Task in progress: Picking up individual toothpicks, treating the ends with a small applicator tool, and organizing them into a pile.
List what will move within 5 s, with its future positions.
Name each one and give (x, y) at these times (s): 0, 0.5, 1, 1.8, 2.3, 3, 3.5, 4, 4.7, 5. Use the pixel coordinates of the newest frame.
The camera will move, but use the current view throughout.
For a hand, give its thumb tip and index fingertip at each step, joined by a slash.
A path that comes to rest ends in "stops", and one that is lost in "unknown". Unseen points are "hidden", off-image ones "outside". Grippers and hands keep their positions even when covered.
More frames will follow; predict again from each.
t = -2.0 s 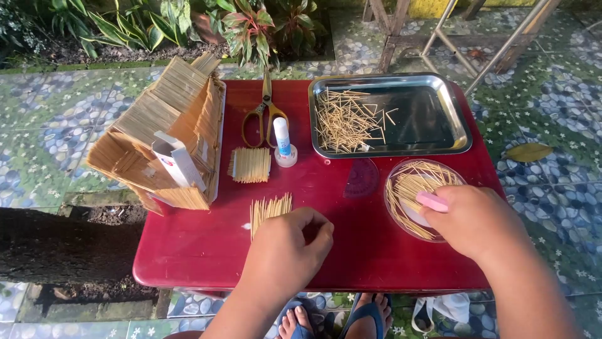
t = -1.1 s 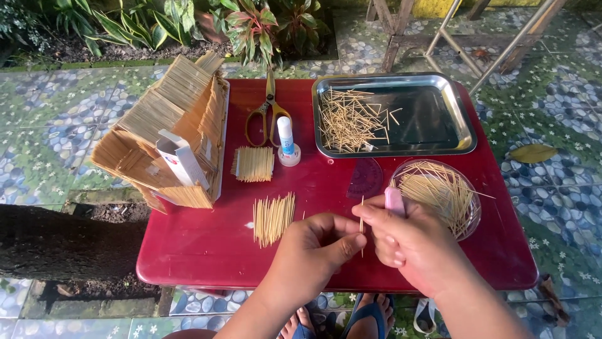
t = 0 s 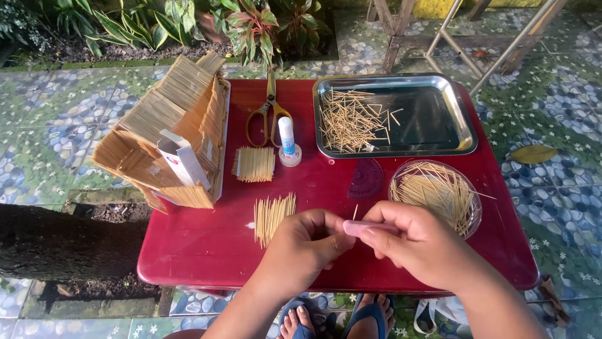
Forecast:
pink nail file: (369, 228) (368, 218) (387, 191) (371, 223) (370, 231) (395, 218) (378, 237) stops
right hand: (358, 233)/(360, 246) (358, 220)/(353, 233) (384, 199)/(385, 215) (363, 227)/(362, 242) (360, 236)/(355, 247) (371, 234)/(369, 220) (344, 264)/(344, 208) (347, 262)/(347, 209) stops

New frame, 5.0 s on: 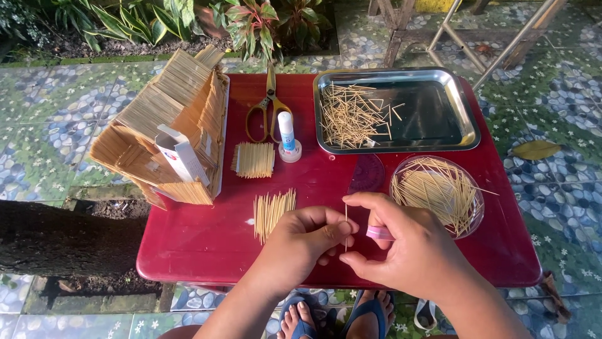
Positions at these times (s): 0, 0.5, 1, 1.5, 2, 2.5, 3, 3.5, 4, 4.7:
pink nail file: (381, 233) (388, 223) (446, 186) (457, 192) (455, 192) (448, 192) (448, 190) (390, 211) (375, 209) (395, 183)
wooden toothpick: hidden hidden hidden hidden hidden hidden hidden (351, 213) (337, 211) (349, 221)
left hand: (348, 224)/(354, 233) (292, 210)/(295, 204) (279, 205)/(271, 208) (326, 218)/(328, 224) (330, 222)/(332, 226) (330, 224)/(334, 229) (333, 224)/(336, 230) (352, 221)/(354, 222) (336, 216)/(341, 214) (348, 226)/(349, 231)
right hand: (348, 259)/(347, 202) (357, 243)/(359, 194) (426, 194)/(418, 184) (452, 199)/(460, 214) (448, 201)/(460, 218) (441, 200)/(452, 210) (439, 193)/(450, 206) (360, 226)/(357, 233) (373, 221)/(354, 201) (395, 189)/(383, 206)

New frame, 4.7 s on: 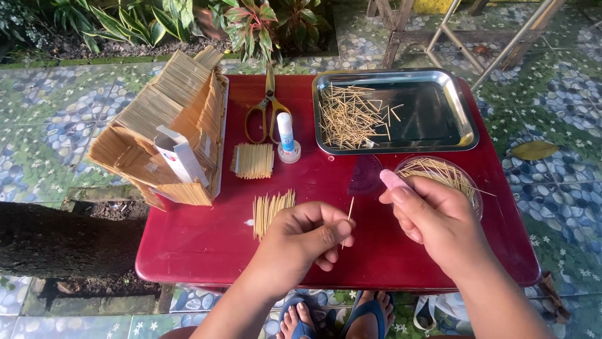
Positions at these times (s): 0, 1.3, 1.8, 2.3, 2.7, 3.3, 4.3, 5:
pink nail file: (394, 183) (373, 192) (368, 220) (367, 195) (359, 222) (361, 211) (365, 225) (363, 224)
wooden toothpick: (348, 221) (350, 224) (349, 220) (345, 218) (322, 216) (328, 210) (352, 223) (350, 223)
left hand: (348, 226)/(348, 231) (349, 230)/(350, 233) (345, 226)/(351, 233) (339, 222)/(344, 228) (337, 219)/(335, 223) (337, 213)/(344, 217) (356, 243)/(358, 230) (350, 237)/(352, 238)
right hand: (395, 189)/(382, 206) (378, 199)/(364, 202) (368, 219)/(364, 244) (366, 204)/(354, 195) (359, 227)/(340, 218) (362, 216)/(354, 231) (361, 229)/(359, 242) (357, 227)/(348, 239)

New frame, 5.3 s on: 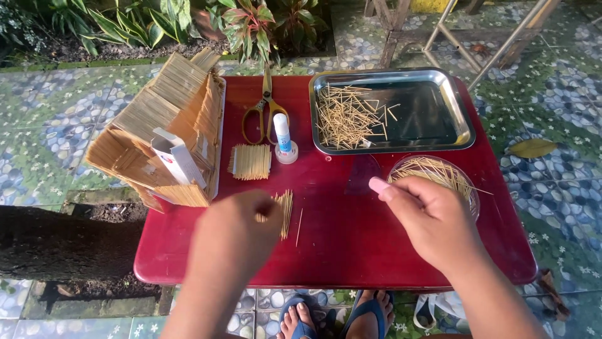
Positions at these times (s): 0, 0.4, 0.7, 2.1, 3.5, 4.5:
pink nail file: (381, 186) (390, 183) (434, 175) (373, 217) (367, 198) (360, 227)
wooden toothpick: hidden hidden hidden (341, 214) (348, 226) (338, 217)
left hand: (276, 210)/(272, 226) (251, 229)/(239, 244) (280, 199)/(276, 205) (346, 221)/(351, 226) (346, 235)/(349, 241) (340, 223)/(339, 231)
right hand: (383, 193)/(373, 194) (391, 187)/(381, 183) (427, 190)/(423, 193) (351, 230)/(377, 239) (363, 203)/(365, 222) (358, 229)/(352, 241)

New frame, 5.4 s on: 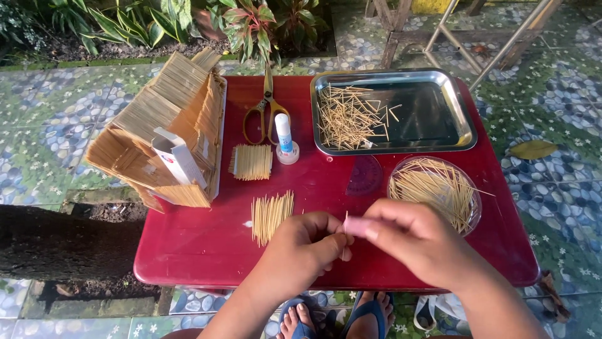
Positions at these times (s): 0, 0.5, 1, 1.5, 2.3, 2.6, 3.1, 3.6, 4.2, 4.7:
pink nail file: (363, 227) (388, 205) (373, 239) (369, 240) (444, 177) (447, 197) (448, 195) (401, 204) (376, 222) (369, 214)
wooden toothpick: hidden hidden hidden hidden hidden hidden hidden (373, 197) (336, 214) (344, 215)
left hand: (345, 237)/(348, 244) (342, 227)/(342, 237) (345, 235)/(349, 240) (347, 230)/(347, 238) (275, 207)/(271, 212) (319, 212)/(323, 222) (322, 214)/(325, 224) (334, 214)/(338, 207) (334, 210)/(340, 220) (344, 224)/(344, 224)
right hand: (361, 228)/(345, 231) (377, 222)/(373, 212) (343, 261)/(344, 206) (342, 266)/(345, 205) (429, 185)/(419, 178) (431, 212)/(444, 217) (441, 201)/(447, 213) (381, 209)/(384, 227) (354, 229)/(356, 235) (369, 218)/(355, 231)

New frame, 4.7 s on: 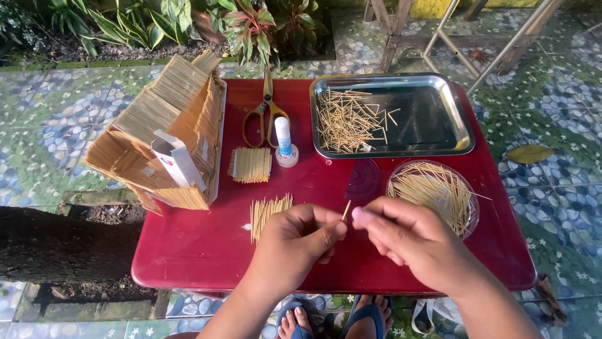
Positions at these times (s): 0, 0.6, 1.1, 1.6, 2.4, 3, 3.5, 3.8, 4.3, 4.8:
pink nail file: (367, 218) (373, 205) (357, 226) (375, 197) (358, 233) (373, 203) (366, 232) (378, 201) (381, 212) (394, 203)
wooden toothpick: (342, 218) (345, 225) (346, 226) (343, 227) (349, 236) (344, 234) (351, 232) (345, 230) (338, 223) hidden
left hand: (342, 227)/(342, 227) (343, 232)/(344, 236) (343, 233)/(347, 245) (340, 232)/(343, 240) (353, 242)/(349, 251) (344, 236)/(349, 245) (350, 238)/(347, 256) (349, 239)/(344, 243) (338, 230)/(344, 230) (267, 221)/(260, 221)
right hand: (367, 221)/(353, 234) (371, 209)/(371, 231) (352, 229)/(351, 250) (375, 205)/(363, 196) (353, 234)/(354, 255) (371, 209)/(364, 221) (357, 234)/(353, 247) (378, 206)/(367, 211) (367, 224)/(361, 199) (381, 216)/(376, 193)

